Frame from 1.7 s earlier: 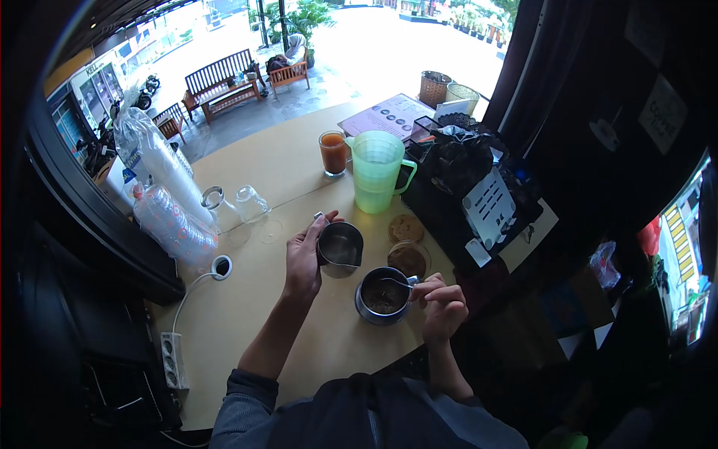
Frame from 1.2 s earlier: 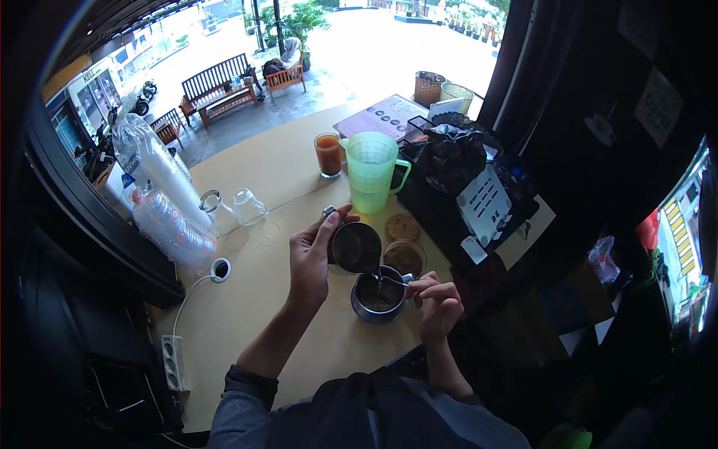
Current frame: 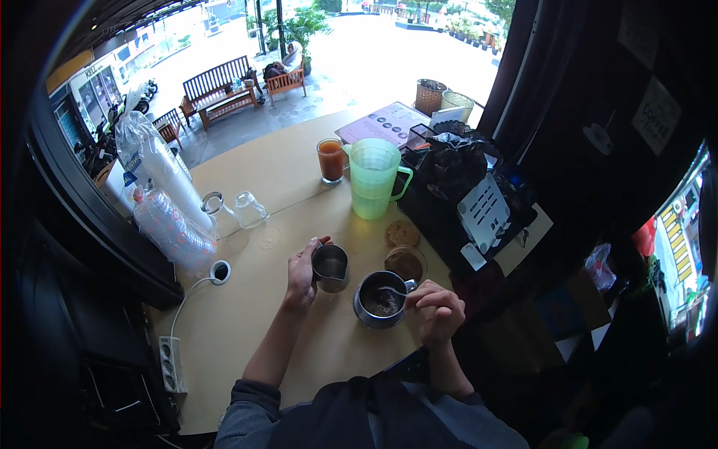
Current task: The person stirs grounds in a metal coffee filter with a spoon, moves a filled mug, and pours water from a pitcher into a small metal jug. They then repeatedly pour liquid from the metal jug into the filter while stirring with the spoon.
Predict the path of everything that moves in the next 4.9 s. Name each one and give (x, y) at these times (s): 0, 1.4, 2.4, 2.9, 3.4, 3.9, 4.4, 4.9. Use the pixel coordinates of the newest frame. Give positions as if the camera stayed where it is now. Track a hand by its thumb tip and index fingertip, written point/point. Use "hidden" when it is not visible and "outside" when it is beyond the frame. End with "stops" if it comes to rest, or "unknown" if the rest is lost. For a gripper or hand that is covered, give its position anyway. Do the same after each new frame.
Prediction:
metal spoon: (401, 294) (395, 294) (395, 297) (391, 293) (393, 288) (383, 300) stops
left hand: (313, 238)/(327, 240) (319, 243)/(333, 246) (387, 334)/(378, 266) (382, 329)/(377, 265) (385, 327)/(375, 265) (394, 325)/(372, 269) stops
right hand: (444, 312)/(417, 303) (447, 311)/(413, 307) (445, 318)/(409, 310) (447, 308)/(410, 304) (439, 312)/(409, 300) (399, 350)/(388, 321) (419, 341)/(395, 318) (403, 341)/(391, 318)

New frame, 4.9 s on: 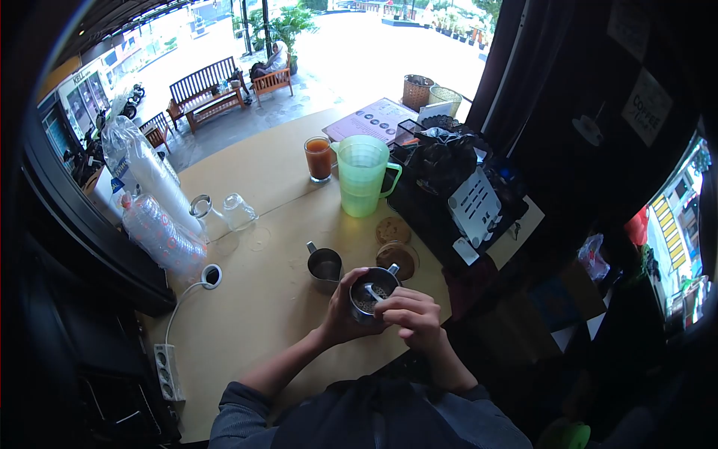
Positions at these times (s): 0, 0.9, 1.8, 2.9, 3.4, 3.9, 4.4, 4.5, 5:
metal coffee filter: (375, 294) (375, 295) (374, 294) (363, 286) (356, 285) stops
metal spoon: (377, 296) (386, 298) (387, 292) (432, 256) (412, 261) (403, 261) (423, 255) (428, 252) (408, 258)
left hand: (390, 323)/(365, 269) (390, 321)/(363, 268) (391, 322)/(363, 268) (376, 315)/(350, 258) (368, 314)/(342, 257) (369, 313)/(341, 257) (372, 314)/(343, 258) (371, 314)/(344, 256) (292, 258)/(300, 257)
right hand: (399, 340)/(385, 317) (428, 317)/(401, 306) (430, 316)/(401, 305) (462, 244)/(446, 255) (429, 244)/(419, 257) (424, 239)/(413, 254) (469, 238)/(448, 247) (481, 238)/(458, 246) (473, 237)/(442, 247)

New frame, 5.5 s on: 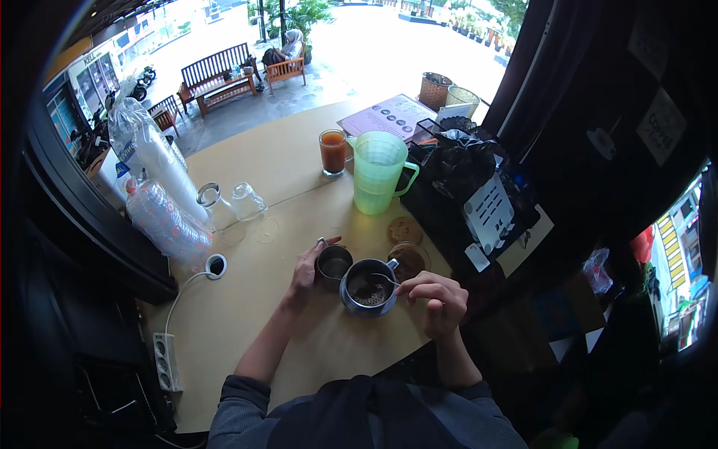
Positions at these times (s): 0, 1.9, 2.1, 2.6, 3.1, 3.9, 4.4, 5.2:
small metal jug: (333, 265) (349, 237) (350, 237) (327, 245) (325, 254) (323, 254) (321, 238) (349, 242)
metal spoon: (393, 282) (392, 277) (393, 278) (388, 282) (386, 276) (399, 264) (394, 271) (395, 281)
left hand: (320, 241)/(340, 240) (327, 195)/(351, 193) (327, 196)/(350, 194) (305, 214)/(324, 213) (309, 226)/(326, 227) (306, 227)/(322, 233) (297, 200)/(319, 209) (319, 204)/(341, 211)
right hand: (430, 304)/(411, 294) (454, 276)/(419, 280) (455, 278)/(419, 280) (417, 301)/(405, 294) (437, 249)/(411, 269) (466, 247)/(436, 261) (457, 258)/(428, 270) (458, 284)/(427, 288)

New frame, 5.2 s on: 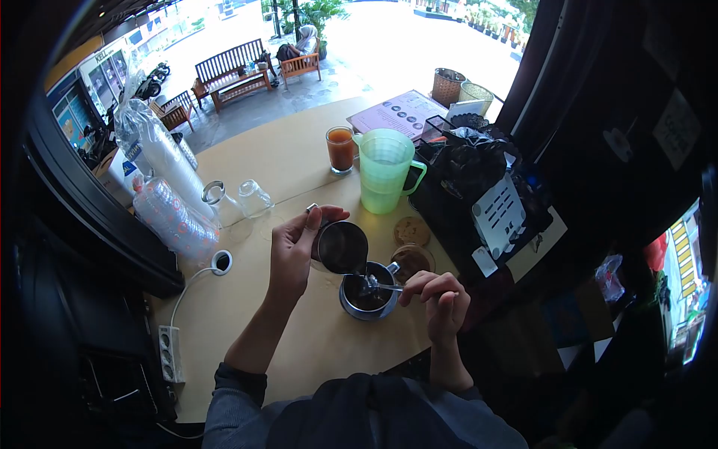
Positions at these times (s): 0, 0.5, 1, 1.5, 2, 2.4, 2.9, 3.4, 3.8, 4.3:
small metal jug: (340, 247) (333, 246) (338, 248) (337, 248) (332, 248) (326, 248) (325, 258) stops
metal spoon: (389, 287) (386, 293) (377, 284) (374, 280) (374, 283) (381, 292) (371, 288) (378, 279) (365, 281) (378, 292)
left hand: (314, 206)/(339, 212) (303, 210)/(328, 214) (307, 210)/(333, 215) (306, 209)/(333, 216) (302, 210)/(326, 214) (295, 215)/(318, 216) (305, 230)/(322, 233) stops
right hand: (454, 295)/(424, 296) (431, 300)/(407, 298) (414, 304)/(398, 295) (398, 312)/(394, 297) (417, 301)/(398, 296) (427, 304)/(403, 296) (404, 316)/(393, 299) (433, 249)/(405, 270) (397, 291)/(390, 287) (411, 313)/(399, 303)

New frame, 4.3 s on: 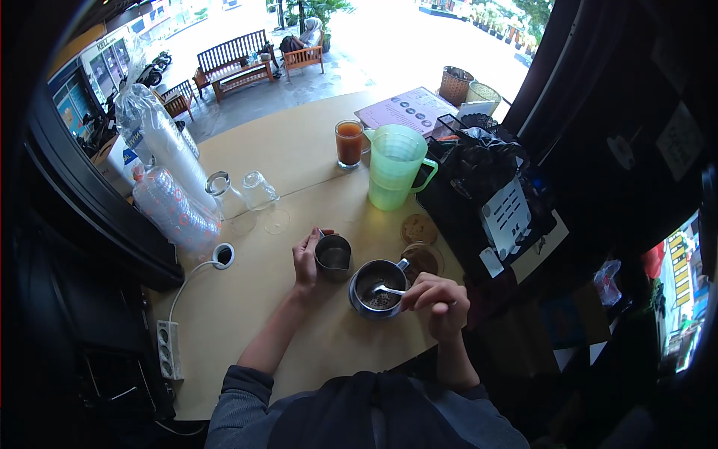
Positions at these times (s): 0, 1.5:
small metal jug: (332, 256) (348, 248)
left hand: (313, 228)/(331, 233) (313, 206)/(339, 213)

